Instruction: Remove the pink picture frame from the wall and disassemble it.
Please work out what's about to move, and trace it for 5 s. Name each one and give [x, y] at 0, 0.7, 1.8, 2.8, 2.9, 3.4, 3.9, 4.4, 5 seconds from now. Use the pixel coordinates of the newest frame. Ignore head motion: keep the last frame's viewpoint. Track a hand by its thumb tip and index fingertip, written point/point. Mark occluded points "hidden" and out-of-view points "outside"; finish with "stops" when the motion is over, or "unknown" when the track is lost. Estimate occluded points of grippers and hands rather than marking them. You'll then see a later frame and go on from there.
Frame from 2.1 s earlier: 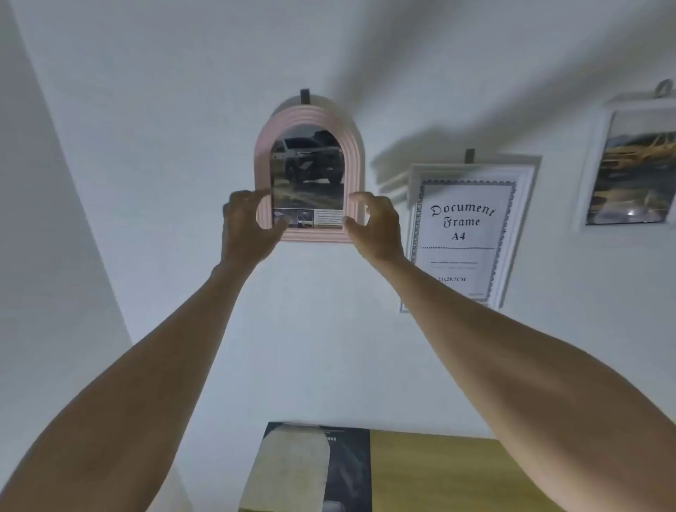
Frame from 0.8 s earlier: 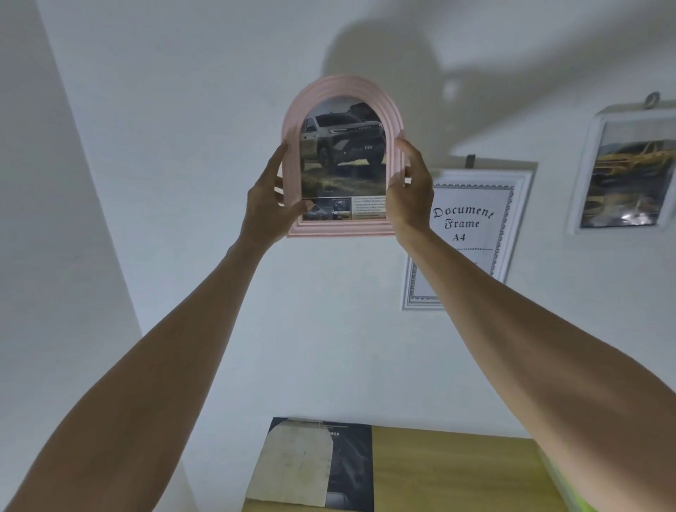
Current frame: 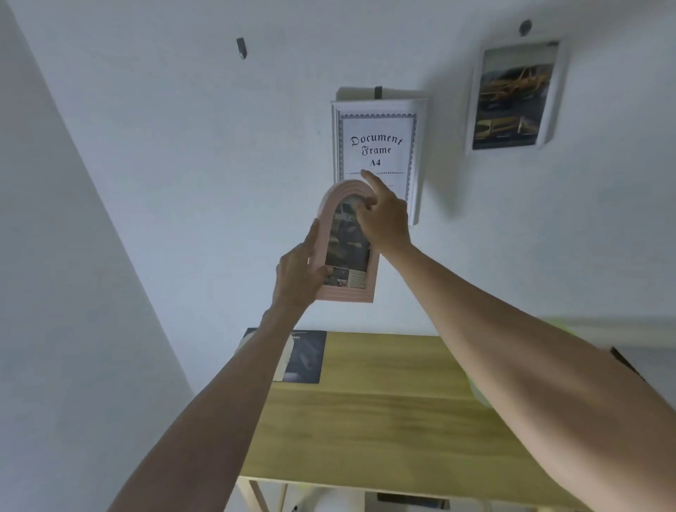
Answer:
pink arched picture frame: [346, 242] [359, 298] [375, 365] [377, 418] [376, 416] [376, 414] [378, 414] [376, 410] [372, 410]
brown arched backing board: hidden hidden [375, 366] [377, 418] [376, 416] [376, 414] [379, 417] [379, 416] [384, 414]
arched white truck print with brochure back: [348, 242] [355, 311] hidden hidden hidden hidden hidden hidden hidden
left hand: [329, 269]/[313, 219] [333, 331]/[341, 288] [357, 361]/[346, 331] [359, 413]/[344, 388] [360, 411]/[345, 386] [364, 458]/[342, 385] [366, 456]/[340, 389] stops
right hand: [360, 200]/[365, 171] [344, 274]/[352, 251] [411, 347]/[408, 326] [379, 403]/[395, 386] [378, 401]/[394, 385] [366, 384]/[373, 367] [365, 387]/[373, 368] [360, 383]/[373, 368] [392, 379]/[398, 373]

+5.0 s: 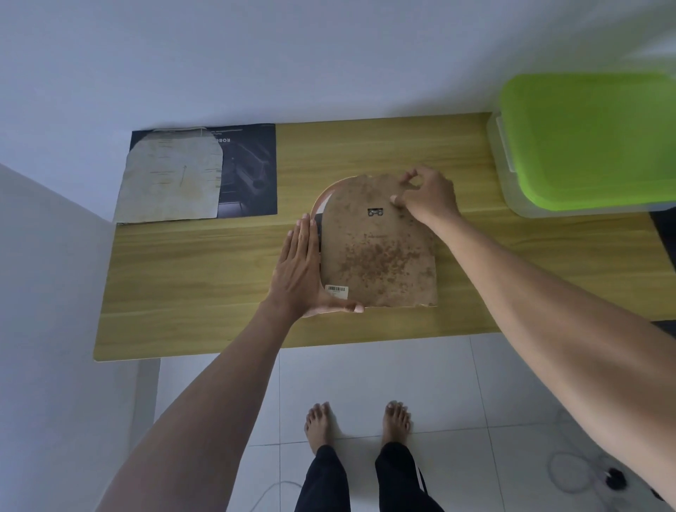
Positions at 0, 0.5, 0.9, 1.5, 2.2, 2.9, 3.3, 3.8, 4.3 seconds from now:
pink arched picture frame: [364, 246] [350, 249] [345, 247] stops
brown arched backing board: [378, 243] [364, 243] [394, 217] [469, 243] [465, 242] [473, 249] stops
arched white truck print with brochure back: hidden hidden hidden [353, 248] [353, 248] [353, 248] [344, 244] [337, 239] [342, 233]
left hand: [365, 308]/[311, 222] [343, 310]/[295, 221] [388, 235]/[332, 184] [459, 255]/[418, 207] [454, 253]/[416, 228] [374, 236]/[342, 219] [338, 255]/[313, 238] [343, 248]/[318, 235] [335, 239]/[319, 230]
right hand: [392, 197]/[401, 186] [398, 215]/[395, 192] [428, 183]/[430, 155] [488, 242]/[506, 210] [484, 244]/[500, 218] [429, 227]/[428, 204] [380, 259]/[376, 237] [352, 246]/[367, 219] [369, 239]/[367, 212]

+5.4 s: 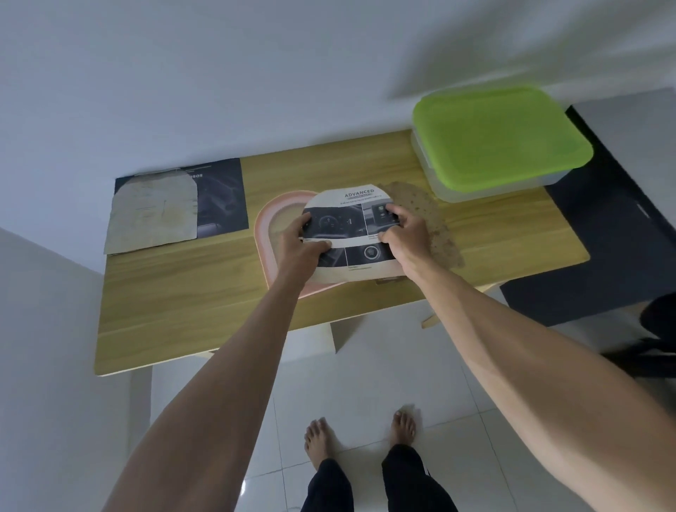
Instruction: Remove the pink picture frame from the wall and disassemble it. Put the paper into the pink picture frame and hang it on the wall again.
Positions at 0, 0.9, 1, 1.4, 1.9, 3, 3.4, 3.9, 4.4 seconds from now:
arched white truck print with brochure back: [351, 233] [489, 241] [488, 243] [483, 244] [499, 242] stops
arched dark truck print with off-white back: [154, 211] [154, 211] [154, 211] [154, 211] [154, 211] [154, 211] [163, 212] [151, 196] [227, 197]
left hand: [331, 246]/[312, 219] [485, 254]/[469, 226] [487, 253]/[468, 226] [478, 253]/[467, 240] [419, 228]/[405, 209] [133, 223]/[108, 216] [134, 230]/[109, 219] [120, 217]/[97, 207] [197, 222]/[178, 199]
right hand: [384, 241]/[386, 207] [535, 239]/[534, 213] [533, 239]/[533, 214] [526, 246]/[528, 220] [503, 218]/[493, 205] [189, 219]/[192, 201] [184, 212]/[188, 195] [183, 204]/[174, 180] [266, 208]/[259, 178]

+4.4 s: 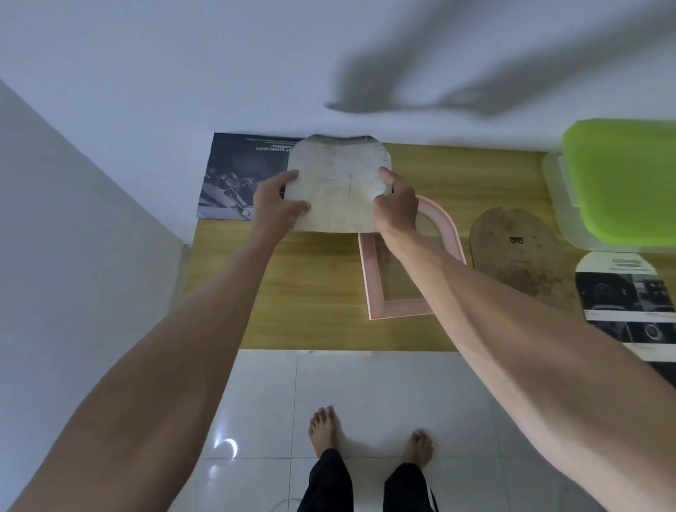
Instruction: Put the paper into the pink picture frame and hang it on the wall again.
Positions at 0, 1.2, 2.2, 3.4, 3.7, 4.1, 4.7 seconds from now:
brown arched backing board: [523, 267] [523, 267] [523, 267] [530, 267] [504, 257] [425, 252] [414, 253]
arched dark truck print with off-white back: [338, 185] [413, 256] [426, 261] [426, 261] [426, 261] hidden hidden
left hand: [310, 208]/[291, 177] [401, 282]/[371, 251] [478, 271]/[456, 237] [531, 271]/[497, 242] [500, 268]/[466, 232] [422, 265]/[383, 235] [408, 266]/[374, 239]
right hand: [388, 210]/[385, 173] [457, 276]/[452, 251] [528, 270]/[528, 238] [558, 279]/[574, 250] [531, 271]/[549, 239] [450, 260]/[466, 227] [439, 261]/[453, 229]

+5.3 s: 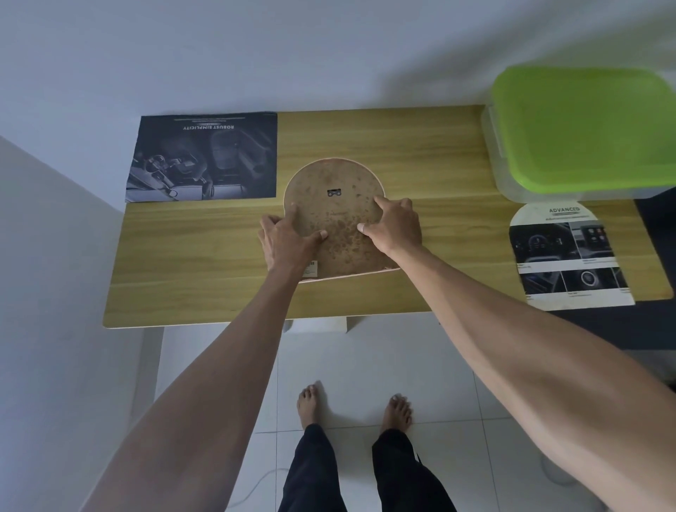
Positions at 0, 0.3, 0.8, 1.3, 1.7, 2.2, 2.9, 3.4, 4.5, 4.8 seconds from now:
pink arched picture frame: [338, 222] [337, 221] [337, 219] [338, 220] [342, 224] [357, 165] [387, 72] outside hidden hidden
brown arched backing board: [338, 221] [337, 219] [337, 218] [338, 219] [342, 223] [357, 164] [392, 134] hidden hidden hidden
left hand: [325, 230]/[292, 204] [325, 229]/[293, 203] [328, 243]/[296, 208] [332, 242]/[299, 214] [334, 247]/[300, 215] [347, 202]/[309, 165] outside outside unknown
right hand: [358, 224]/[378, 195] [345, 239]/[376, 199] [345, 244]/[374, 200] [352, 252]/[375, 208] [358, 248]/[384, 206] [403, 173]/[408, 118] [405, 98]/outside outside unknown

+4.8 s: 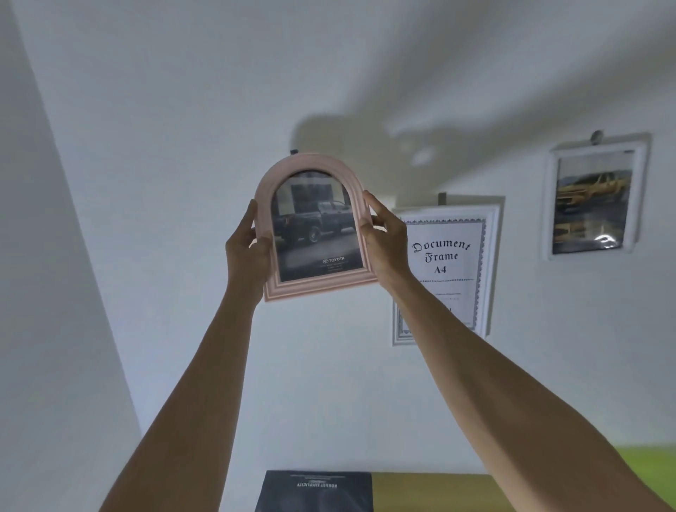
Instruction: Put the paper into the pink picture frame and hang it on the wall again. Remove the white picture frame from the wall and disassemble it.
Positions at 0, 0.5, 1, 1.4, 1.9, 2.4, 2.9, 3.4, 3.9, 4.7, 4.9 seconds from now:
pink arched picture frame: [316, 227] [304, 220] stops
arched dark truck print with off-white back: [316, 226] [305, 219] [304, 227] stops
white A4 document frame: [443, 273] [443, 273] [443, 273] [443, 273] [443, 273] [443, 273] [443, 273] [443, 273] [442, 277] [467, 279] [469, 323]
left hand: [270, 243]/[258, 205] [264, 229]/[255, 198] [264, 234]/[256, 208] [266, 227]/[258, 209] [264, 231]/[260, 215] [266, 245]/[262, 223] [357, 249]/[349, 227] [405, 270]/[390, 238] [391, 286]/[391, 240] [406, 292]/[404, 234] [409, 339]/[402, 281]
right hand: [363, 220]/[365, 193] [346, 215]/[350, 188] [346, 228]/[349, 200] [350, 231]/[349, 203] [343, 243]/[341, 205] [344, 237]/[342, 204] [441, 225]/[439, 201] [493, 265]/[496, 244] [500, 279]/[491, 247] [543, 278]/[533, 242] [545, 317]/[530, 283]

